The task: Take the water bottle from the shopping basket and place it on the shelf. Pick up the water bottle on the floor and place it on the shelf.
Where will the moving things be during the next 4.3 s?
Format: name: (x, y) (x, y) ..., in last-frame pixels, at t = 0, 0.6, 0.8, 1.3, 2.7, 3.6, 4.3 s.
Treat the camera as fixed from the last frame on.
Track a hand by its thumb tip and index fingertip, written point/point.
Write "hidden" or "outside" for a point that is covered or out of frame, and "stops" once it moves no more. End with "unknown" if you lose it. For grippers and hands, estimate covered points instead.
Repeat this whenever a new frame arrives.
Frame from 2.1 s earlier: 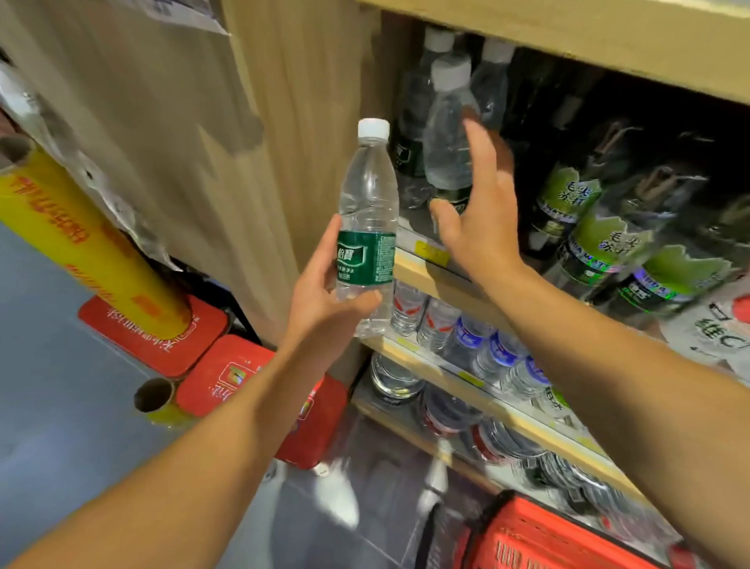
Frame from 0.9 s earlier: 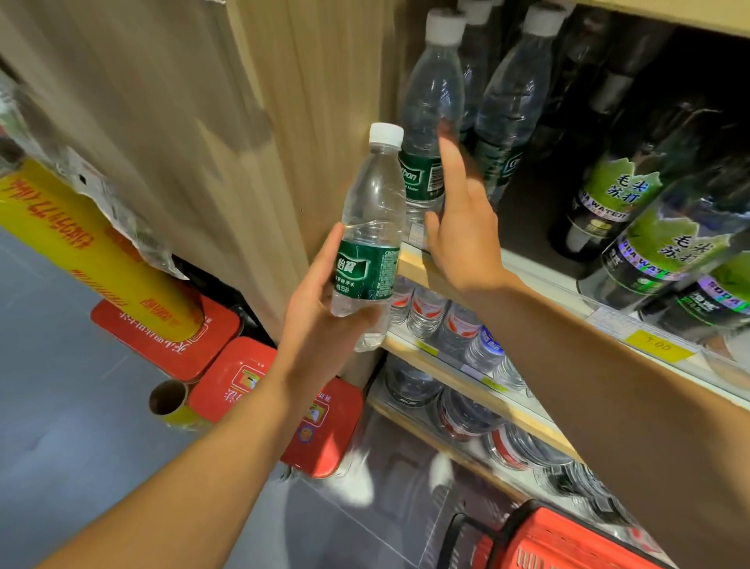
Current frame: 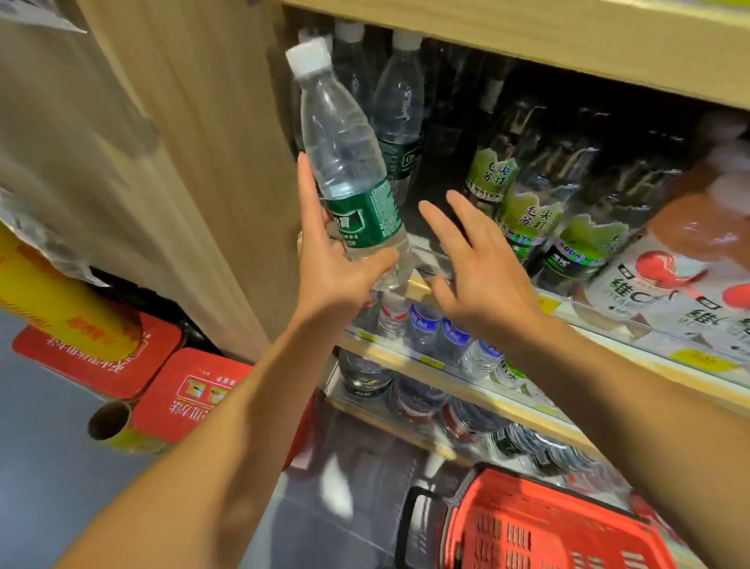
white-capped water bottle with green label: (352, 170) (378, 131) (388, 133) (377, 157) stops
left hand: (395, 256)/(311, 160) (405, 203)/(335, 137) (399, 202)/(343, 140) (384, 210)/(336, 150) outside outside outside
right hand: (439, 273)/(429, 199) (437, 302)/(433, 233) (436, 297)/(437, 226) (431, 299)/(434, 230) outside outside outside

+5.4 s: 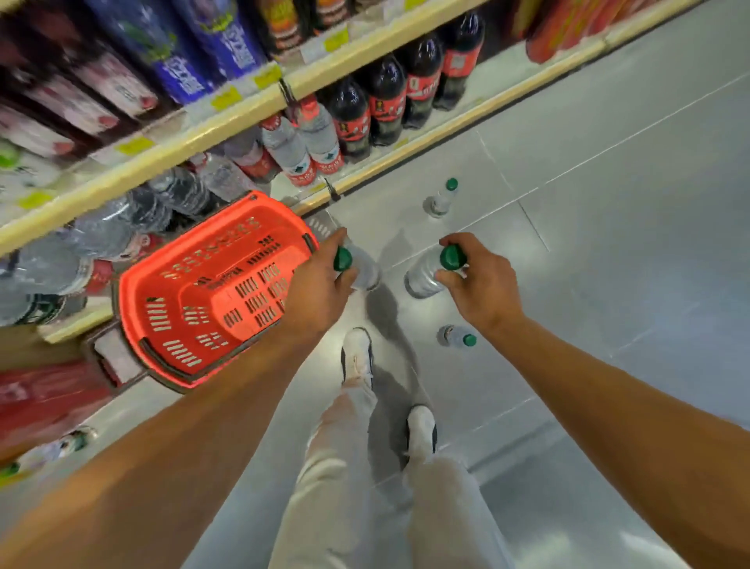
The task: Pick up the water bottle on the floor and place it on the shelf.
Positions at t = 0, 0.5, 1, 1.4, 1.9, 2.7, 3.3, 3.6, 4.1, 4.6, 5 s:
green-capped water bottle: (357, 266) outside hidden hidden hidden hidden hidden hidden hidden hidden hidden
green-capped water bottle: (431, 271) (193, 466) hidden hidden hidden hidden hidden hidden hidden hidden hidden
left hand: (352, 271)/(342, 231) outside unknown
right hand: (437, 269)/(444, 243) outside/(2, 498) unknown

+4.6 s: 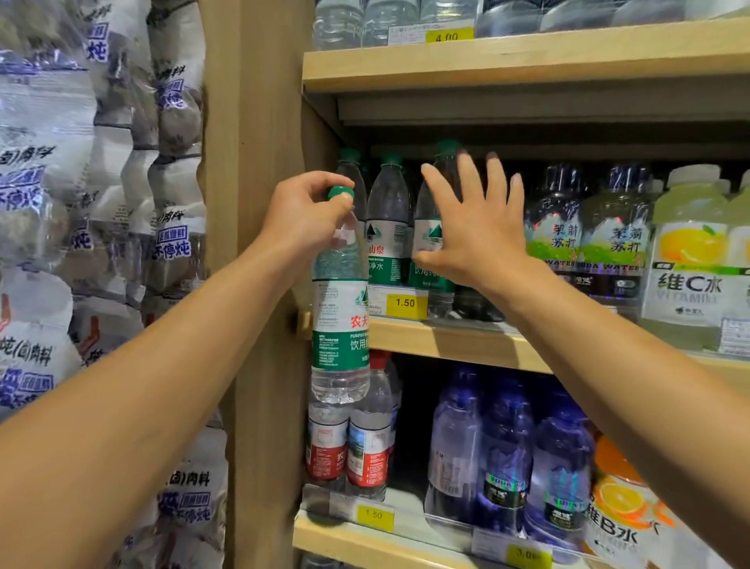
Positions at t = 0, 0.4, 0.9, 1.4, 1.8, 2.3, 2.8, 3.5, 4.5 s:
green-capped water bottle: (340, 299) (343, 303) (343, 303) (340, 303) (340, 307) (362, 233) (424, 176) (429, 232) (429, 232)
left hand: (347, 196)/(355, 185) (345, 197)/(353, 186) (345, 195)/(353, 184) (345, 195)/(352, 183) (347, 198)/(355, 187) (349, 113)/(357, 84) (421, 62)/(424, 30) (468, 186)/(445, 128) (445, 283)/(450, 198)
right hand: (415, 253)/(429, 161) (411, 277)/(424, 182) (414, 273)/(425, 192) (422, 271)/(427, 195) (425, 263)/(424, 195) (439, 237)/(455, 162) (486, 220)/(507, 140) (486, 235)/(507, 160) (480, 259)/(496, 181)

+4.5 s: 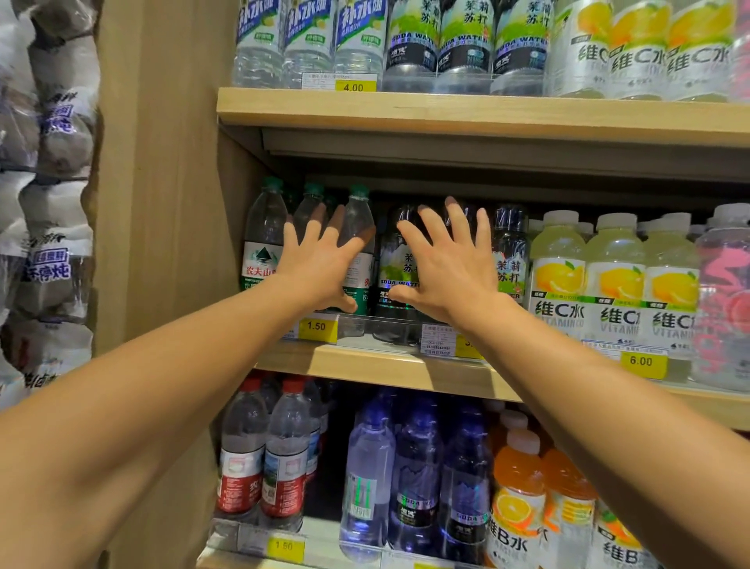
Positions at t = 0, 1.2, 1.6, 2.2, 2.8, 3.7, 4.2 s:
left hand: (360, 307)/(366, 227) (360, 292)/(347, 235) (315, 537)/(304, 446) outside unknown
right hand: (386, 284)/(400, 214) (369, 316)/(392, 248) (334, 562)/(368, 455) outside unknown

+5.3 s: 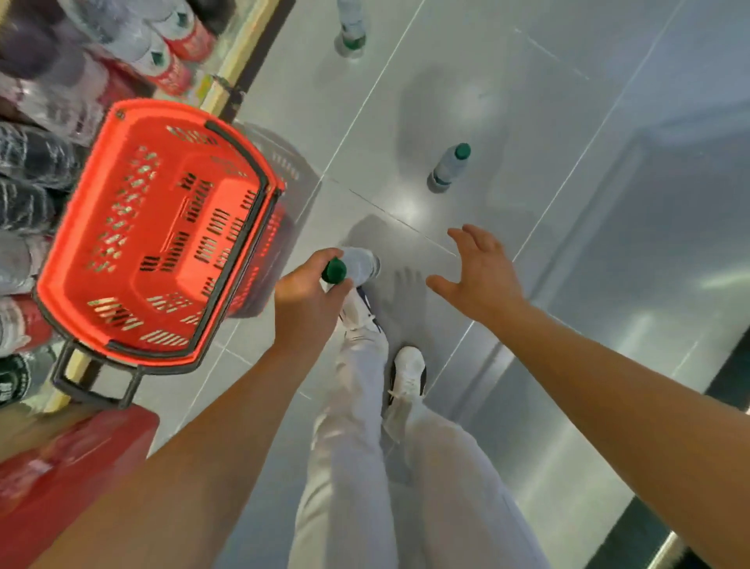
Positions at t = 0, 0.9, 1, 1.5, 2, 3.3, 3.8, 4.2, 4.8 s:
green-capped water bottle: (354, 266) (430, 141) (431, 145) (416, 104) outside hidden hidden hidden hidden
green-capped water bottle: (450, 167) (450, 167) (449, 164) (464, 108) outside hidden hidden hidden hidden
left hand: (346, 287)/(337, 256) (425, 162)/(420, 146) (427, 166)/(421, 151) (406, 137)/(400, 115) (351, 25)/outside unknown
right hand: (429, 275)/(454, 228) (455, 164)/(451, 140) (456, 160)/(450, 143) (477, 89)/(467, 67) outside unknown

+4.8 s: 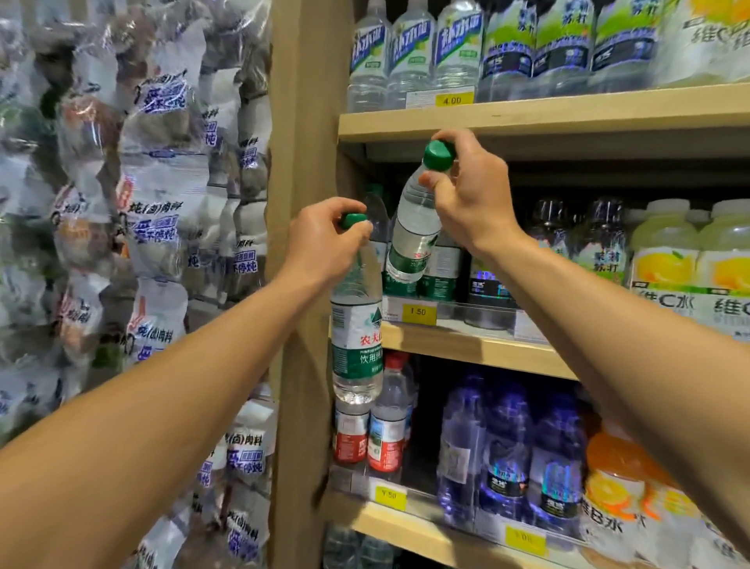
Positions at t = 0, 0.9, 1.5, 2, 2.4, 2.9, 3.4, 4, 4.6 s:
green-capped water bottle: (356, 313) (352, 310) (348, 318) (345, 325) (344, 327) (342, 332) (377, 235) (409, 236) (403, 248)
green-capped water bottle: (416, 218) (413, 247) (400, 247) (383, 244) (371, 243) (364, 240) (366, 254) (369, 273) (369, 273)
left hand: (369, 222)/(367, 207) (362, 224)/(360, 213) (361, 235)/(358, 224) (360, 241)/(356, 228) (358, 244)/(354, 233) (357, 248)/(353, 236) (396, 153)/(394, 137) (424, 168)/(422, 150) (423, 215)/(404, 172)
right hand: (424, 176)/(433, 148) (403, 201)/(422, 172) (389, 277)/(414, 205) (373, 274)/(392, 200) (355, 270)/(381, 207) (357, 281)/(375, 213) (426, 264)/(433, 201) (469, 262)/(476, 202) (466, 266)/(474, 212)

